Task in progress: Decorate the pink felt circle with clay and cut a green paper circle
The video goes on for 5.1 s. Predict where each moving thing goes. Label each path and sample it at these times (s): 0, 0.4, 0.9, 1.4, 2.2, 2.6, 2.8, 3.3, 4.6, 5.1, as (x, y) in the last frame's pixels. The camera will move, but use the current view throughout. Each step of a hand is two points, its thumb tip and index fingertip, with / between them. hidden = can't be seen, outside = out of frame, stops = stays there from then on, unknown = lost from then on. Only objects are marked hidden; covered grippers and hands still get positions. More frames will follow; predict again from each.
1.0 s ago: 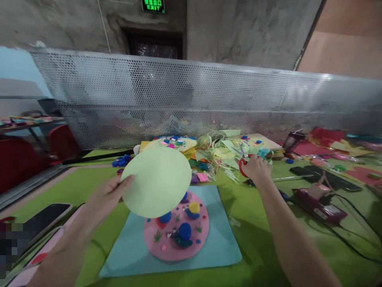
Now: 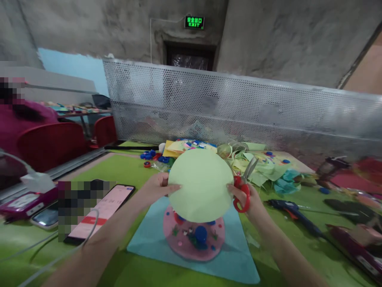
light green paper circle: (201, 185) (197, 205) (196, 196) (191, 197) (192, 199) (192, 199) (193, 199) (191, 202) (191, 206) (190, 209)
red-handled scissors: (243, 186) (239, 191) (246, 201) (245, 205) (247, 208) (246, 206) stops
left hand: (185, 185)/(182, 183) (181, 178)/(177, 183) (179, 178)/(176, 180) (172, 178)/(164, 187) (169, 180)/(164, 184) (168, 182)/(164, 188) (169, 182)/(164, 189) (170, 182)/(165, 188) (175, 184)/(169, 192) (177, 186)/(172, 194)
right hand: (226, 184)/(227, 187) (222, 194)/(226, 194) (231, 196)/(228, 196) (241, 211)/(233, 210) (241, 209)/(239, 208) (238, 203)/(237, 206) (237, 201)/(238, 205) (236, 200)/(235, 212) (230, 200)/(241, 215) (227, 206)/(243, 218)

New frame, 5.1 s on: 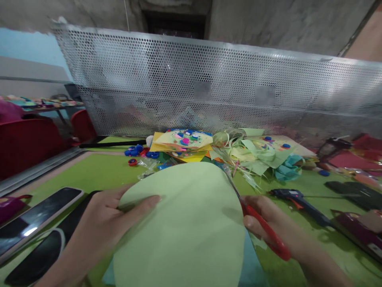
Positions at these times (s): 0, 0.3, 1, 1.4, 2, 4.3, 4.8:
light green paper circle: (180, 226) (181, 229) (182, 237) (183, 240) (183, 244) (205, 216) (205, 215)
red-handled scissors: (252, 213) (252, 213) (252, 216) (253, 217) (251, 219) (250, 205) (249, 204)
left hand: (161, 196)/(155, 208) (162, 198)/(157, 209) (166, 205)/(161, 204) (168, 206)/(164, 209) (170, 211)/(160, 220) unknown

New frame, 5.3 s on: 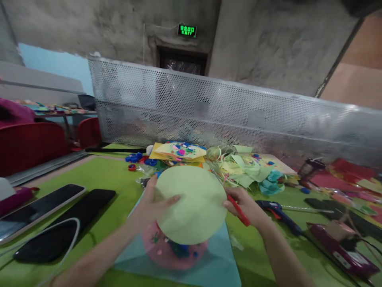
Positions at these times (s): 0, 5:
red-handled scissors: (233, 203) (233, 188)
right hand: (217, 201)/(227, 205) (219, 184)/(228, 199)

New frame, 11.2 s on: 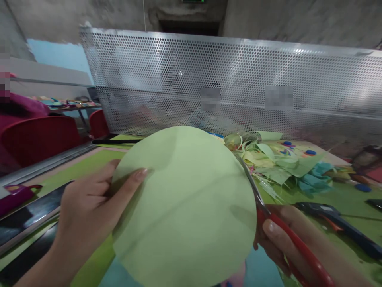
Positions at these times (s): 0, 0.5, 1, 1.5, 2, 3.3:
light green paper circle: (185, 207) (185, 210) (185, 212) (183, 219) (178, 185) (180, 184)
red-handled scissors: (272, 220) (273, 220) (272, 218) (271, 216) (269, 181) (266, 175)

